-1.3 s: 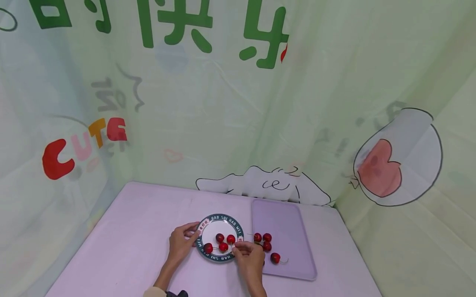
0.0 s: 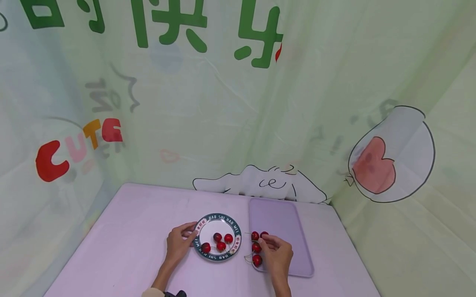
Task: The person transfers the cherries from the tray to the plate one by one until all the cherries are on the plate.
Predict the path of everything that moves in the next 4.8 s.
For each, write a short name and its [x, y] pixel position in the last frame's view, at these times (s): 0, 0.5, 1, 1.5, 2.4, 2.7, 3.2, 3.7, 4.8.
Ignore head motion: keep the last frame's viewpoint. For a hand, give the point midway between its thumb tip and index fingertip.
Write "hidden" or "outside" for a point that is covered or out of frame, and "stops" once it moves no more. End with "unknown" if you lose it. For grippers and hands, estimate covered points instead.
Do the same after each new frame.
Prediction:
right hand: [272, 236] [274, 237] [270, 239] [263, 241] [253, 255] [253, 256] [254, 253] [259, 246] [277, 241]

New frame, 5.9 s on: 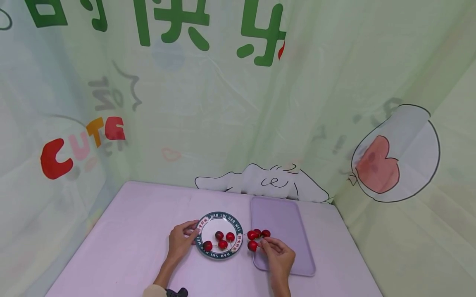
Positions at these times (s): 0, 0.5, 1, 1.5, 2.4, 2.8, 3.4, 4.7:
pair of red cherries: [252, 240] [247, 237] [244, 236] [241, 234] [234, 233] [233, 233] [228, 232] [216, 230]
right hand: [275, 238] [270, 234] [267, 233] [263, 234] [256, 232] [254, 233] [249, 231] [237, 228]

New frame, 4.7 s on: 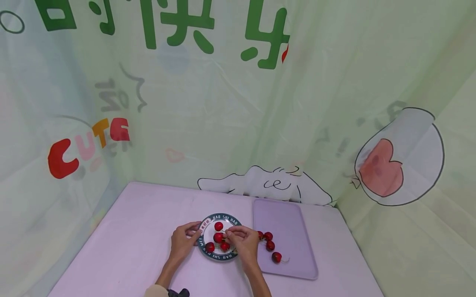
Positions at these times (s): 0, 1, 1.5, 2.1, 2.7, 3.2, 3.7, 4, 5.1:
right hand: [239, 229] [234, 230] [230, 233] [229, 234] [232, 234] [239, 232] [253, 229] [258, 229] [270, 232]

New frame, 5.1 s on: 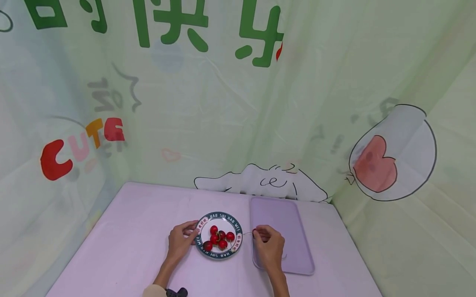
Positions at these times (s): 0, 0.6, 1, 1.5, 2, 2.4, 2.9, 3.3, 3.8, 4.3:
right hand: [266, 229] [274, 230] [280, 232] [288, 233] [294, 237] [299, 241] [300, 246] [299, 249] stops

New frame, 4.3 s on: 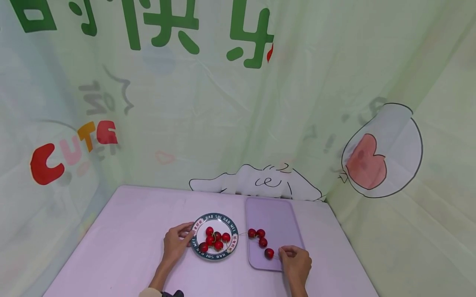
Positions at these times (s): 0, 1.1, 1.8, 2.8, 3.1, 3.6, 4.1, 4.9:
single red cherry: [269, 253] [267, 253] [264, 249] [258, 246] [256, 246] [254, 246] [250, 246] [245, 244]
right hand: [293, 249] [291, 248] [288, 245] [280, 243] [279, 243] [277, 242] [274, 241] [269, 239]

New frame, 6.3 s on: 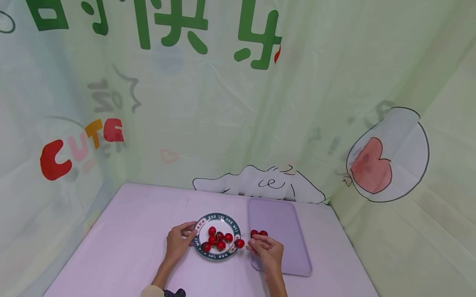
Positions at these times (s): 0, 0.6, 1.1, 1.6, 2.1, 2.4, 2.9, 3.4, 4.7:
single red cherry: [239, 243] [234, 242] [230, 241] [225, 241] [220, 243] [217, 244] [212, 241] [209, 239] [204, 236]
right hand: [263, 237] [258, 235] [254, 235] [248, 236] [244, 236] [240, 234] [235, 233] [231, 231] [220, 230]

